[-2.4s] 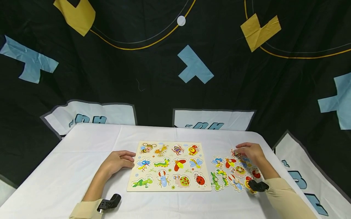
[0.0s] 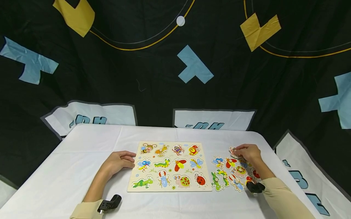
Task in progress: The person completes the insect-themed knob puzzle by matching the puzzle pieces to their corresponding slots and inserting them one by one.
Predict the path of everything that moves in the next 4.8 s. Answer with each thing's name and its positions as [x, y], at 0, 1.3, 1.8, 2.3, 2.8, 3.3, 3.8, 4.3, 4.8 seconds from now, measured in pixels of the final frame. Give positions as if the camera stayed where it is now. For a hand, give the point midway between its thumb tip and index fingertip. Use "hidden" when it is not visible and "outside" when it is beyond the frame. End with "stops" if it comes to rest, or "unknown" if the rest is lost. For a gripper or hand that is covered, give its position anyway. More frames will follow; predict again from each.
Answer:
spider puzzle piece: [235, 152] [229, 151] [224, 150] [219, 149] [214, 149] [210, 148] [204, 149] [199, 149] [195, 149]
right hand: [230, 150] [224, 148] [219, 147] [215, 146] [209, 146] [206, 146] [200, 146] [195, 146] [191, 146]

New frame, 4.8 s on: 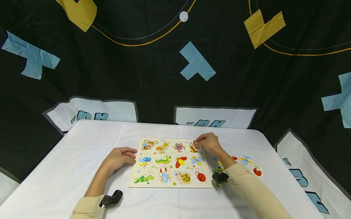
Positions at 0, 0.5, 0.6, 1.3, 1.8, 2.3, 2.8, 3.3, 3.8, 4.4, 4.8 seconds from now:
spider puzzle piece: [196, 146] [192, 146] [191, 146] [183, 145] [180, 146] stops
right hand: [192, 143] [187, 143] [186, 143] [178, 143] [176, 144] [175, 145] [174, 145] [174, 146] [174, 145] [174, 145] [177, 145]

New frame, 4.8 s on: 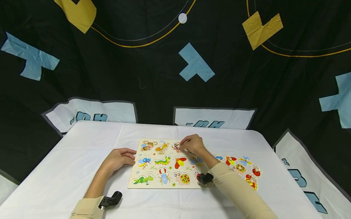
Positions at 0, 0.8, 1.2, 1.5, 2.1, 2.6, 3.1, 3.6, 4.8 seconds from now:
right hand: [177, 146] [191, 143] [200, 143] [205, 144] [216, 145] [225, 148] [231, 155] [239, 165] [246, 180]

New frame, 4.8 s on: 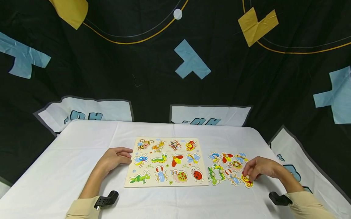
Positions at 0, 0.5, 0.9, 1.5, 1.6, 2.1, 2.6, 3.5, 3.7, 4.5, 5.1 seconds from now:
yellow and red bug puzzle piece: [247, 179] [247, 179] [247, 180] [247, 177] [246, 176] [240, 168] [230, 160] [219, 156] [217, 156] [209, 151] [201, 149]
right hand: [242, 176] [241, 177] [241, 176] [241, 173] [240, 172] [235, 166] [225, 158] [214, 152] [212, 152] [204, 149] [197, 146]

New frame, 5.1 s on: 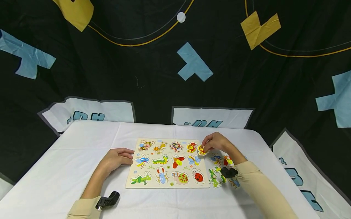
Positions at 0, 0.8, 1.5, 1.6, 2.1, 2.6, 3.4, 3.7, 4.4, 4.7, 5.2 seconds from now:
yellow and red bug puzzle piece: [202, 150] [194, 147] stops
right hand: [198, 147] [192, 145] [188, 145] [188, 145] [187, 145] [188, 146] [188, 146] [188, 146] [188, 146] [190, 145] [197, 143]

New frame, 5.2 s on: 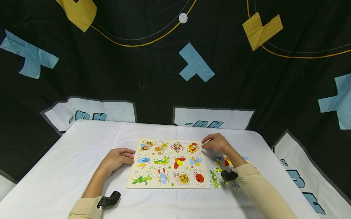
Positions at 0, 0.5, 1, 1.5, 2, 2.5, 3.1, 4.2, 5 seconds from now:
blue dragonfly puzzle piece: [218, 160] [218, 160] [218, 160] [218, 160] [217, 161] [217, 161] [217, 161] [214, 158] [204, 156]
right hand: [198, 144] [203, 147] [208, 152] [211, 156] [211, 159] [212, 160] [212, 160] [209, 157] [201, 153]

